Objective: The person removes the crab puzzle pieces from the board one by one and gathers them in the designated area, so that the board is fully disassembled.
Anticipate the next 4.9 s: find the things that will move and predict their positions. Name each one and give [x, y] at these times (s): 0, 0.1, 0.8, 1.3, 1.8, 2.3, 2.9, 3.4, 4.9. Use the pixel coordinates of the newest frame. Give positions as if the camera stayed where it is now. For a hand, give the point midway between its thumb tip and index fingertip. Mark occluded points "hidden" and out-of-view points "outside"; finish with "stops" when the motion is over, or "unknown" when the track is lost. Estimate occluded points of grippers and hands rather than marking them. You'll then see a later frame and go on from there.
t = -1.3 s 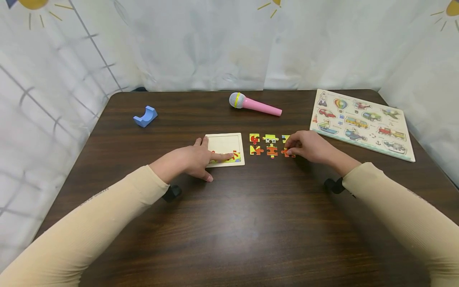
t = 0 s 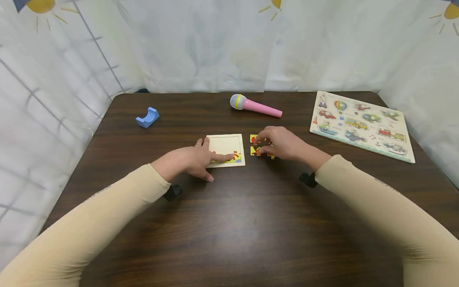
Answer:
yellow-green corner puzzle piece with red crab legs: [214, 154] [214, 154] [214, 154] [214, 154] [214, 156] [214, 156] [212, 156] [215, 151] [256, 166]
right hand: [252, 149] [241, 151] [229, 156] [218, 156] [209, 156] [209, 154] [207, 154] [212, 149] [250, 165]

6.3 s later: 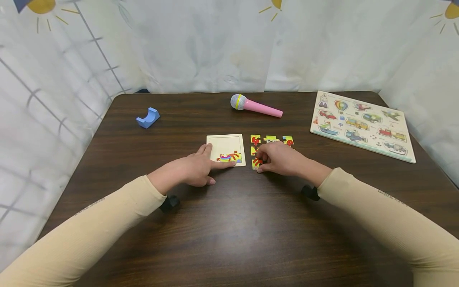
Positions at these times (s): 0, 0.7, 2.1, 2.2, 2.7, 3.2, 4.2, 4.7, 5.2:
edge puzzle piece with rainbow stripes: [225, 159] [225, 159] [246, 146] [256, 149] [274, 163] stops
right hand: [251, 167] [226, 153] [239, 149] [248, 150] [265, 163] [263, 165] [264, 167] [244, 156] [229, 157]

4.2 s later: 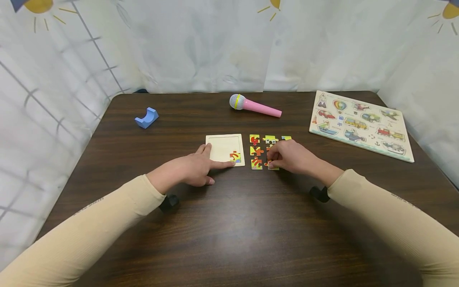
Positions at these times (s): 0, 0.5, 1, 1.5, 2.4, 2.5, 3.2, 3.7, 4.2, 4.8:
red and yellow puzzle piece with blue corner: [236, 157] [236, 157] [235, 157] [236, 156] [281, 154] [287, 159] [291, 166] stops
right hand: [263, 167] [243, 155] [228, 157] [229, 156] [275, 153] [282, 156] [285, 165] [284, 164] [284, 164] [285, 160]

